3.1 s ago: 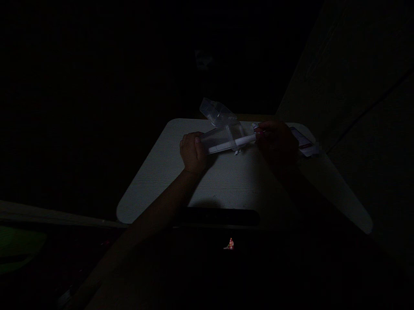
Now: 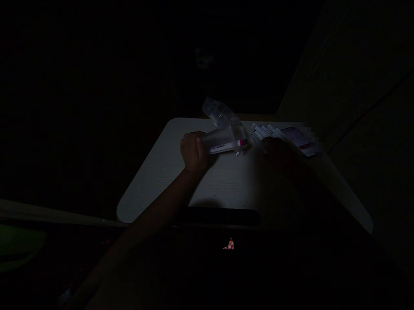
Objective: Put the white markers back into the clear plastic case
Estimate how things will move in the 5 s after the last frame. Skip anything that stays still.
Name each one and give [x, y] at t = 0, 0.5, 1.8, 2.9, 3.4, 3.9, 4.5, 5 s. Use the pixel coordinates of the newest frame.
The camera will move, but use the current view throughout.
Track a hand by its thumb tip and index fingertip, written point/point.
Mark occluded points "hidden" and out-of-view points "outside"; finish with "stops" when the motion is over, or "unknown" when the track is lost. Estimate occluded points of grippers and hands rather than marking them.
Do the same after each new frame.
white marker with green cap: hidden [261, 142] [288, 115] [267, 120] [253, 126] [242, 129] [235, 136] [231, 139]

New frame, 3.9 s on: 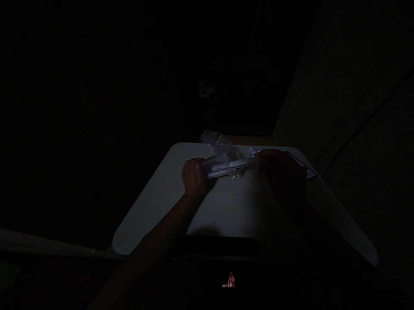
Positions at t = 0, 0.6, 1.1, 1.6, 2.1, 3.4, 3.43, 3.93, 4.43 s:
white marker with green cap: [237, 164] [231, 168] [228, 171] [223, 175] stops
right hand: [259, 159]/[255, 158] [252, 161]/[247, 160] [248, 165]/[242, 167] [241, 172]/[235, 175] [236, 179]/[231, 182] [255, 166]/[250, 158] [254, 167]/[250, 158] [255, 176]/[255, 166] [258, 175]/[259, 175]

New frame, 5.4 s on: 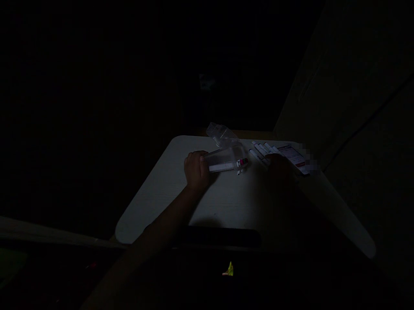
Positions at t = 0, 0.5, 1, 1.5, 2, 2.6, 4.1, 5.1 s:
white marker with magenta cap: [265, 156] [265, 143] [275, 139] [277, 145] [271, 148] [268, 150] [259, 153] [253, 156]
right hand: [270, 164]/[264, 157] [271, 156]/[265, 150] [285, 144]/[293, 132] [287, 142]/[306, 127] [280, 143]/[296, 131] [278, 146]/[289, 131] [269, 151]/[277, 134] [264, 155]/[270, 137]

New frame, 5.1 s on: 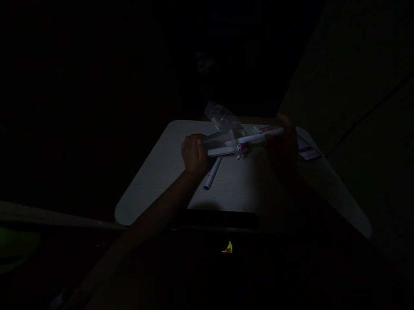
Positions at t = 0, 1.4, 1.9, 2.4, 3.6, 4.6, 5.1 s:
white marker with magenta cap: [253, 138] [244, 142] [241, 143] [239, 143] [233, 145] [221, 141] [220, 139]
right hand: [265, 136]/[273, 116] [255, 141]/[258, 126] [255, 141]/[255, 129] [255, 142]/[252, 130] [251, 141]/[248, 134] [250, 154]/[239, 155] [222, 180]/[207, 178]

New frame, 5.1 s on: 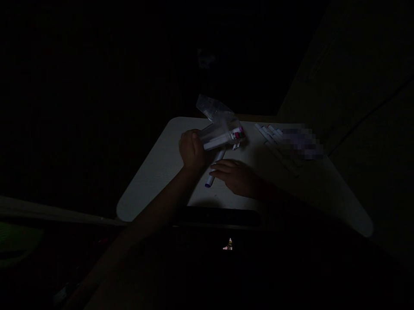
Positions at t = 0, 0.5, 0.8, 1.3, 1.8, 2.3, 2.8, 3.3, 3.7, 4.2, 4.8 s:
white marker with blue-purple cap: [215, 168] [227, 171] [226, 170] [253, 141] [287, 120] [288, 116] [275, 122] [266, 128] [259, 131] [252, 134] [247, 136]
right hand: [223, 177]/[208, 175] [221, 181]/[216, 184] [224, 175]/[215, 174] [250, 145]/[249, 119] [292, 123]/[329, 86] [299, 119]/[341, 94] [280, 125]/[307, 105] [274, 131]/[294, 110] [271, 131]/[286, 114] [264, 135]/[276, 119] [259, 137]/[266, 123]

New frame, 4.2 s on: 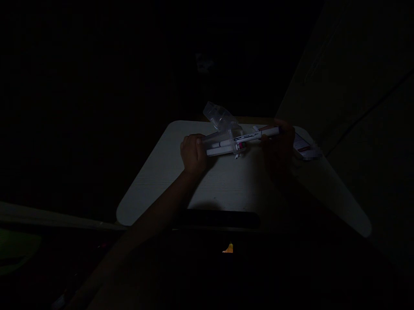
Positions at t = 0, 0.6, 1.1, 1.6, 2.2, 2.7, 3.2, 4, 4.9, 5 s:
white marker with blue-purple cap: [250, 137] [245, 139] [241, 140] [237, 143] [233, 145] [231, 146] [231, 145] [230, 145] [225, 147] [225, 147]
right hand: [261, 138]/[272, 122] [257, 140]/[263, 126] [254, 140]/[258, 128] [250, 142]/[253, 132] [245, 145]/[246, 135] [244, 145]/[242, 138] [246, 145]/[244, 136] [246, 145]/[244, 137] stops

